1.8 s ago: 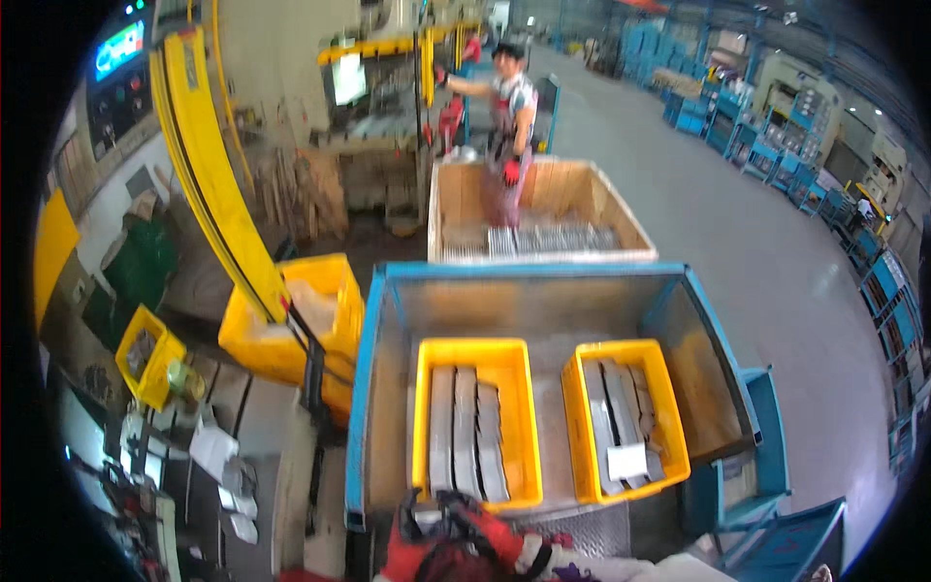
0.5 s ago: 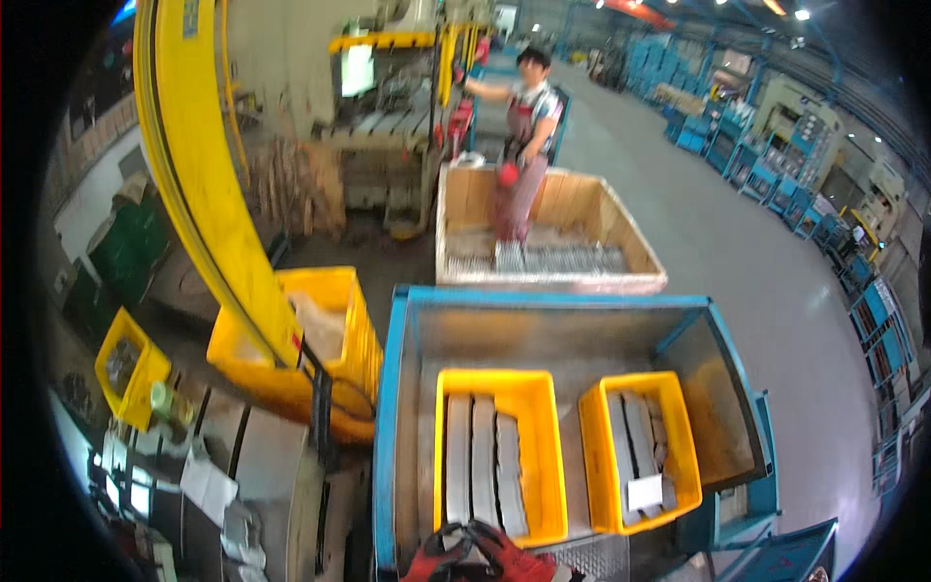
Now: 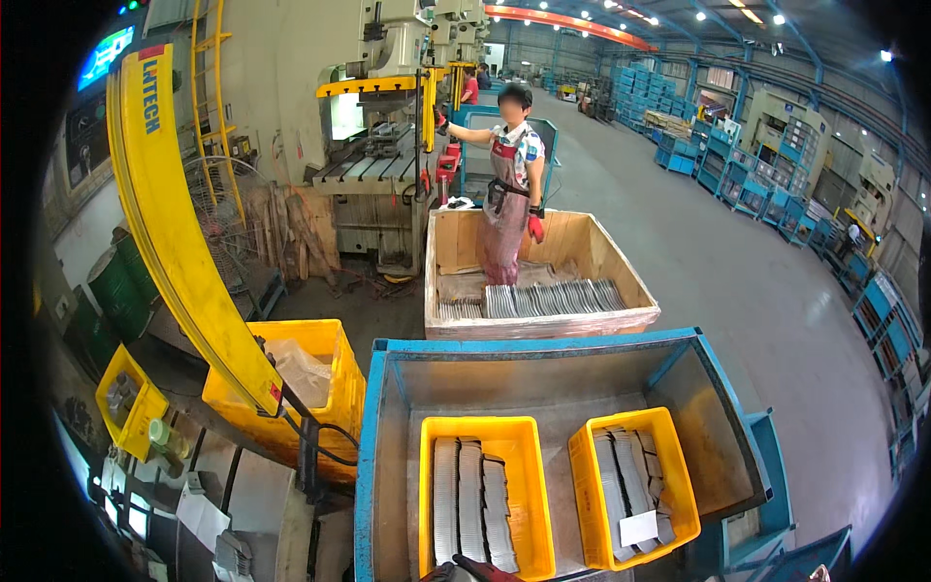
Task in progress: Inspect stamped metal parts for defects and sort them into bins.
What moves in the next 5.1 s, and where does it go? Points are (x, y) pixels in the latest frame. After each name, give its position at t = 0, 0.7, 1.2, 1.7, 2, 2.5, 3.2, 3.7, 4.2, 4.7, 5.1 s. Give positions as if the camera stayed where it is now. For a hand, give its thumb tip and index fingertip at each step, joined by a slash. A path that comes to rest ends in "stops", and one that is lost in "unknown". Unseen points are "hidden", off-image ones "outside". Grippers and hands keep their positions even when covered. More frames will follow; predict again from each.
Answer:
stack of stamped metal brackets: (457, 576) (486, 552) (484, 528) (476, 523) (472, 523) (471, 531) (492, 550) (527, 542) (517, 480) (490, 515) (494, 518)
left hand: (445, 573)/(463, 574) (449, 557)/(472, 557) (398, 474)/(364, 435) (388, 469)/(352, 437) (386, 465)/(347, 437) (385, 465)/(349, 439) (383, 462)/(349, 434) (396, 453)/(362, 426) (387, 463)/(351, 434) (377, 468)/(344, 439) (380, 466)/(346, 436)
right hand: outside/(461, 560) outside/(476, 550) (484, 570)/(470, 536) (479, 563)/(467, 535) (481, 564)/(467, 539) (497, 573)/(480, 554) outside (540, 560)/(523, 549) (531, 486)/(521, 467) (496, 535)/(484, 512) (507, 544)/(494, 524)

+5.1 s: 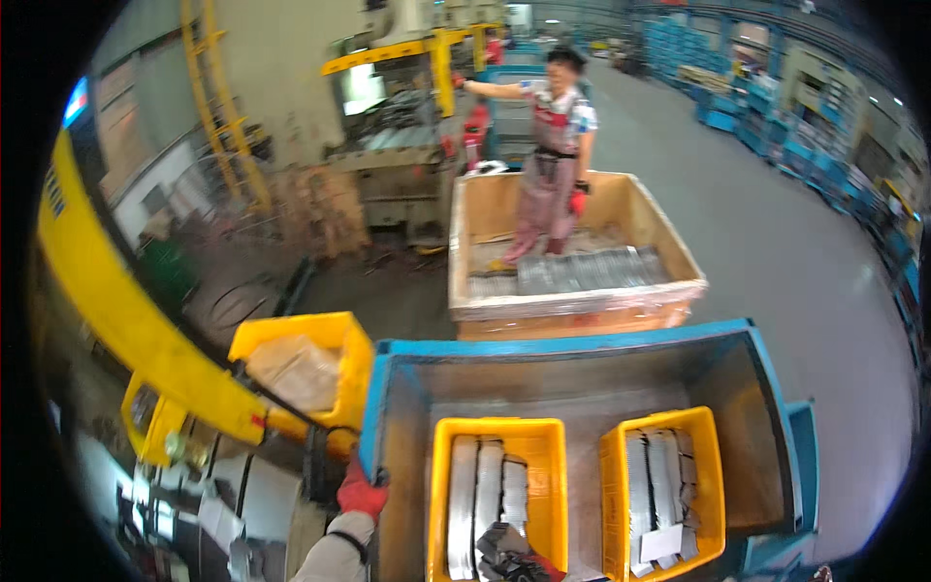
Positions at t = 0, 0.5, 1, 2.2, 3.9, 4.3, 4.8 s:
stack of stamped metal brackets: (498, 544) (492, 552) (488, 555) (503, 559) (488, 551) (480, 538) (475, 539)
right hand: (508, 572)/(496, 550) (509, 579)/(499, 560) outside/(497, 570) outside/(485, 580) (487, 574)/(480, 553) (496, 563)/(484, 540) (489, 550)/(473, 529)

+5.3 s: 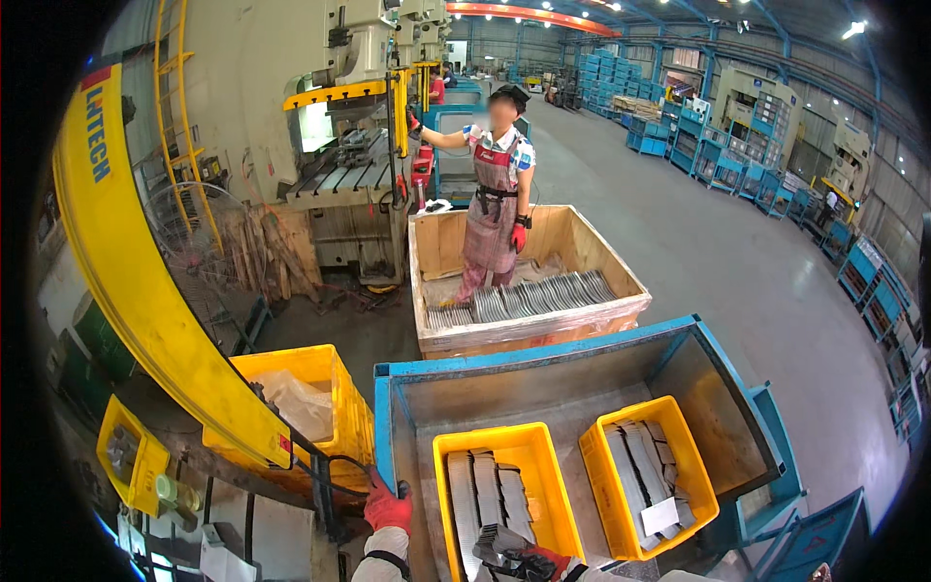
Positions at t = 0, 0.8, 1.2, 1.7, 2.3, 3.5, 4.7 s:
stack of stamped metal brackets: (495, 544) (532, 518) (538, 469) (520, 458) (509, 464) (506, 461) hidden
left hand: (406, 490)/(367, 468) (407, 484)/(368, 460) (402, 493)/(364, 469) (397, 499)/(362, 474) (398, 504)/(361, 477) (392, 509)/(359, 477) (403, 498)/(365, 474)
right hand: (517, 554)/(498, 543) (550, 535)/(536, 525) (542, 483)/(538, 475) (513, 471)/(531, 443) (508, 471)/(520, 449) (522, 451)/(520, 450) (500, 518)/(499, 513)

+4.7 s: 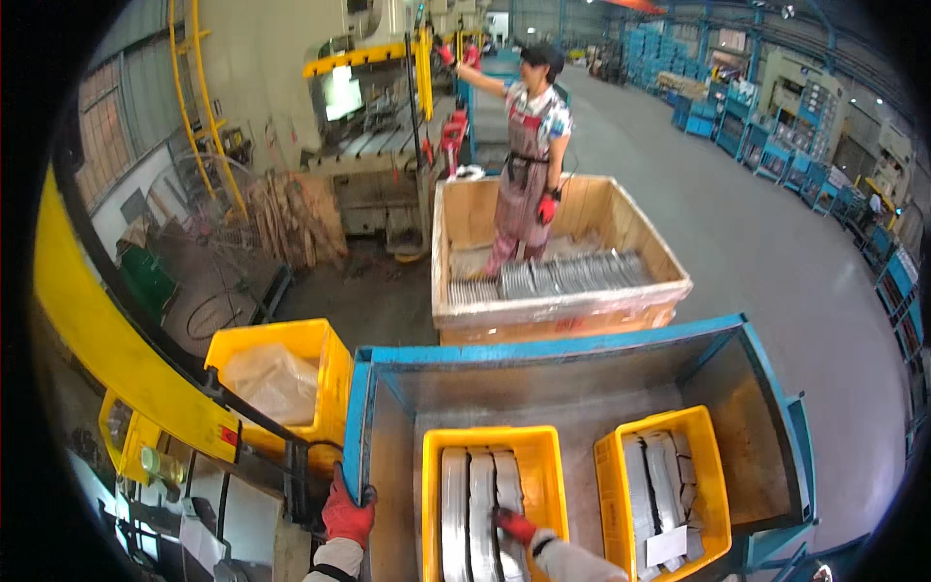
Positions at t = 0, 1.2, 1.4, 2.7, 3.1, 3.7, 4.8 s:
left hand: (386, 487)/(347, 455) outside outside outside outside outside outside
right hand: (504, 514)/(506, 507) outside outside outside/(305, 575) outside outside outside

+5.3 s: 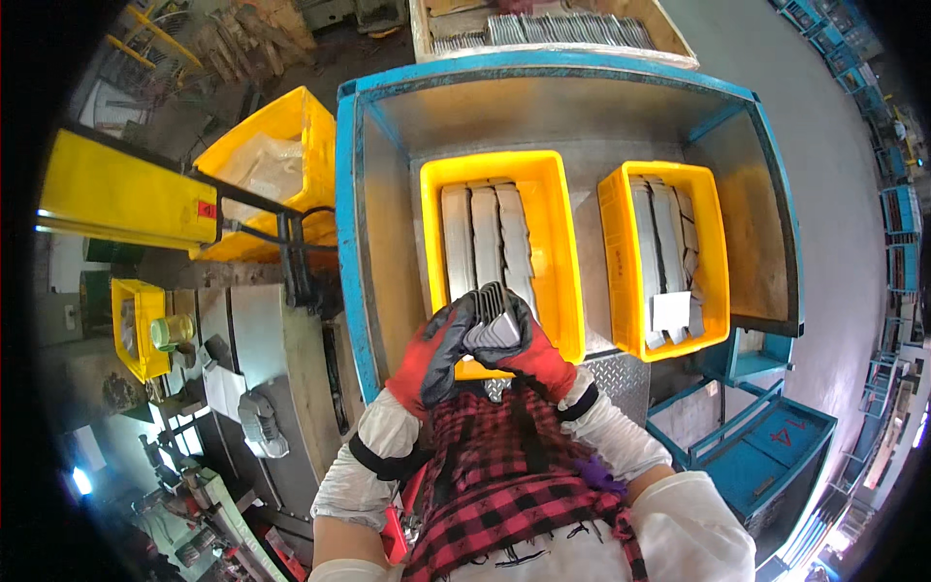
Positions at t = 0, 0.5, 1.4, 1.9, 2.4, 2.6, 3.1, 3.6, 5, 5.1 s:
stack of stamped metal brackets: (495, 317) (532, 231) (531, 219) (524, 224) (523, 228) (523, 225) (518, 227) (533, 228) (477, 339) (476, 354)
left hand: (468, 334)/(473, 303) (385, 286)/(354, 249) (387, 301)/(359, 261) (379, 305)/(351, 270) (376, 302)/(350, 266) (378, 297)/(353, 259) (375, 297)/(352, 258) (374, 297)/(348, 260) (444, 308)/(455, 298) (450, 318)/(463, 312)
right hand: (477, 354)/(492, 297) (525, 236)/(530, 227) (530, 220)/(554, 208) (512, 229)/(539, 216) (511, 235)/(543, 214) (510, 232)/(540, 212) (505, 244)/(540, 206) (520, 234)/(549, 215) (532, 220)/(528, 226) (543, 215)/(540, 230)

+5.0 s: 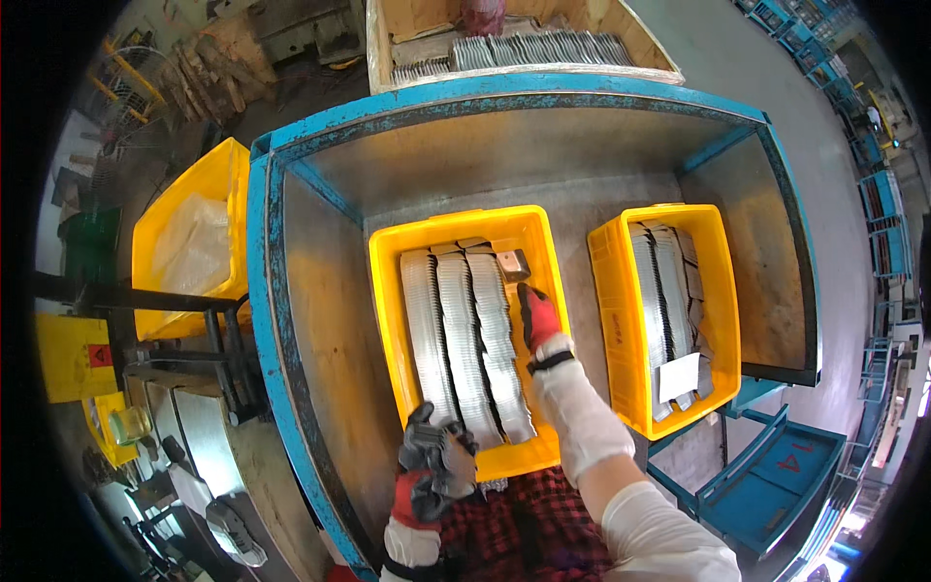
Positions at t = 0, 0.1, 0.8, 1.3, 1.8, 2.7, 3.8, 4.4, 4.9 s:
stack of stamped metal brackets: (454, 463) (454, 474) (451, 436) (483, 466) (484, 500) (483, 545) (443, 492) (464, 517) (522, 537)
stamped metal bracket with hole: (512, 263) (512, 263) (476, 382) (483, 483) (476, 526) hidden hidden hidden hidden
left hand: (409, 433)/(421, 414) (418, 438)/(433, 425) (451, 444)/(429, 408) (465, 460)/(451, 419) (443, 496)/(455, 446) (476, 558)/(427, 499) (440, 486)/(446, 473) (458, 531)/(467, 511) (506, 533)/(485, 488)
right hand: (509, 292)/(505, 297) (521, 277)/(518, 294) (516, 375)/(518, 357) (525, 492)/(538, 472) (514, 512)/(519, 459) (524, 566)/(500, 459) (498, 547)/(470, 507) (513, 549)/(480, 533) (546, 572)/(506, 544)

